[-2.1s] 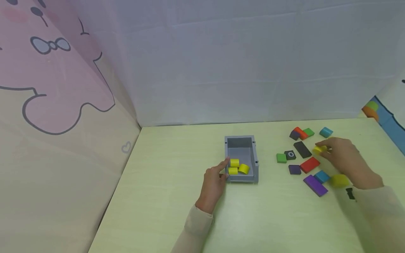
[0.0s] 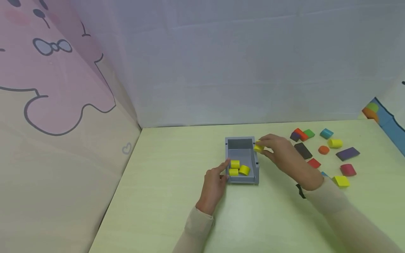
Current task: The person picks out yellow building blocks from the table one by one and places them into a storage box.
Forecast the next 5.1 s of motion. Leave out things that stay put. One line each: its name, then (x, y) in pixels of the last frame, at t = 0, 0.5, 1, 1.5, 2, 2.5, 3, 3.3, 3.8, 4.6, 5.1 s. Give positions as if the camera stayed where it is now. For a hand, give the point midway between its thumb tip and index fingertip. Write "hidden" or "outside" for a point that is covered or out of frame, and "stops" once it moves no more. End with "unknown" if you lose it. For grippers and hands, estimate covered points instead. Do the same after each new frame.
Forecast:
yellow cylinder block: (259, 148) (249, 150) (245, 155) (243, 158) (243, 161) (243, 163) hidden hidden hidden (248, 161) (248, 161)
right hand: (258, 151) (247, 155) (243, 159) (241, 161) (243, 162) (242, 163) (242, 162) (242, 163) (241, 164) (242, 158) (252, 151)

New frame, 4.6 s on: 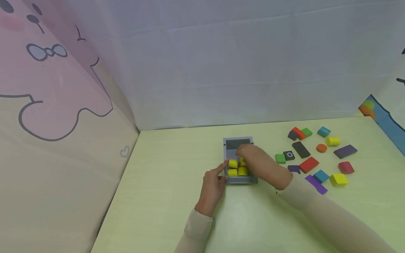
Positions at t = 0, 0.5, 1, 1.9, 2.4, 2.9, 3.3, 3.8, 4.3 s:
right hand: (241, 158) (249, 151) (263, 150) (297, 154) (314, 160) (328, 168) (330, 176) (333, 181) (333, 177)

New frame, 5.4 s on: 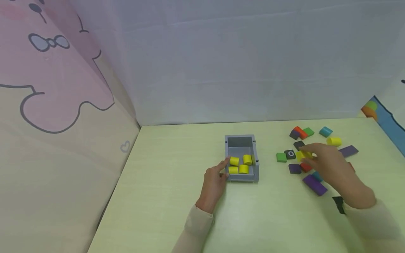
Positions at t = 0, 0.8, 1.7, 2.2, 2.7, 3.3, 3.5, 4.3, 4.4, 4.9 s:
yellow cube block: (304, 155) (260, 149) (244, 148) (240, 148) (238, 149) stops
right hand: (300, 157) (258, 151) (241, 149) (237, 149) (234, 150) (232, 153) (232, 154) (232, 155) (232, 155) (244, 145)

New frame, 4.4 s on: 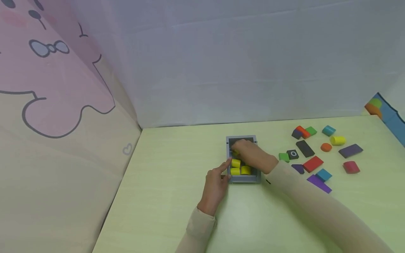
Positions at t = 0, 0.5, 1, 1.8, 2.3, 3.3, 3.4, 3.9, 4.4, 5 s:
yellow cylinder block: (338, 141) (338, 141) (338, 141) (338, 141) (338, 140) (337, 139) (337, 139) (336, 138) (334, 136) (318, 133)
right hand: (233, 156) (245, 146) (265, 139) (299, 135) (314, 135) (334, 138) (334, 139) (333, 140) (331, 139) (314, 136)

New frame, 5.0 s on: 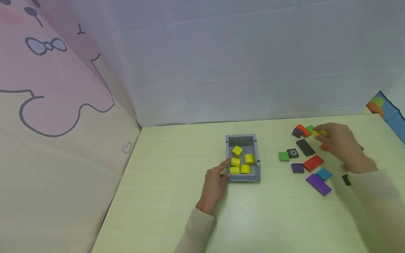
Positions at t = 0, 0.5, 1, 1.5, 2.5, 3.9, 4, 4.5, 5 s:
yellow cylinder block: (319, 133) (298, 133) (278, 136) (261, 138) (245, 147) (244, 151) (244, 152) hidden hidden
right hand: (314, 136) (294, 135) (275, 138) (257, 141) (243, 150) (241, 151) stops

